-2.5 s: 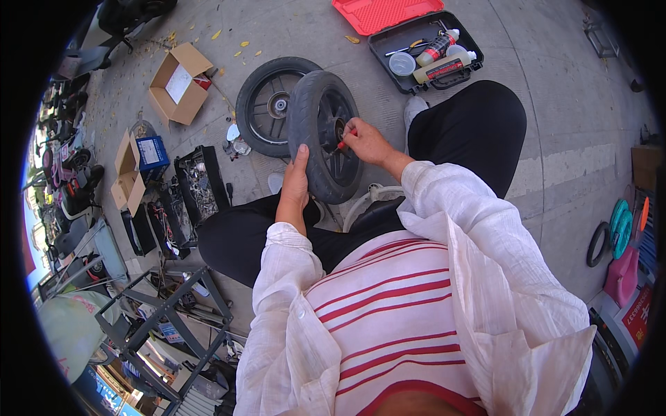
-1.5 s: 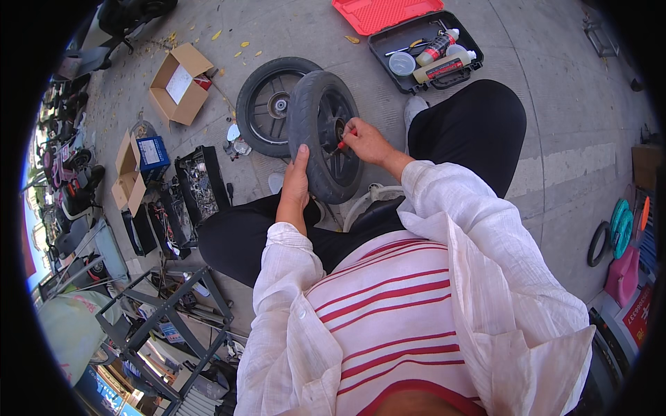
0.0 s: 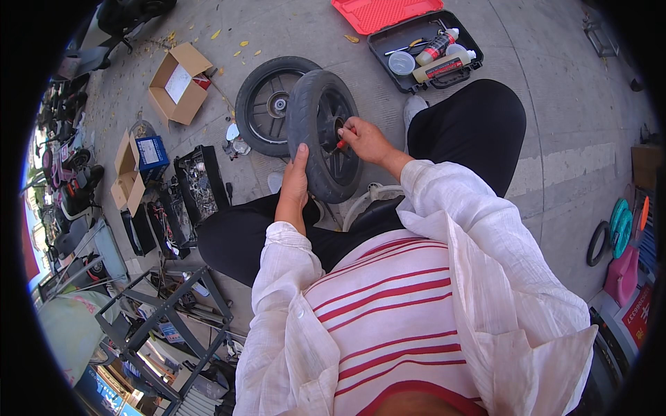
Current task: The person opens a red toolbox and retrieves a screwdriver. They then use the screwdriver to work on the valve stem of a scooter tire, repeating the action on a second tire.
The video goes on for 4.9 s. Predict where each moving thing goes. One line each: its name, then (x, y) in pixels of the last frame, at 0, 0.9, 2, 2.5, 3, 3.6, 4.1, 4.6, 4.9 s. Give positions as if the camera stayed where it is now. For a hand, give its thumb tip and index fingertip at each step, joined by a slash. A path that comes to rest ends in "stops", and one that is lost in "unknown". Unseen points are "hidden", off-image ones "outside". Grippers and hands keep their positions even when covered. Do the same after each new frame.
worn black scooter wheel: (324, 136) (324, 137) (324, 136) (323, 137) (322, 139) (331, 132) (332, 127) (335, 128) (339, 126)
red-handled screwdriver: (341, 144) (341, 143) (341, 143) (341, 143) (338, 145) (346, 136) (347, 127) stops
right hand: (340, 132)/(346, 133) (342, 134)/(347, 132) (341, 130)/(346, 132) (344, 130)/(347, 131) (342, 135)/(346, 135) (349, 122)/(351, 124) (350, 113)/(353, 117) stops

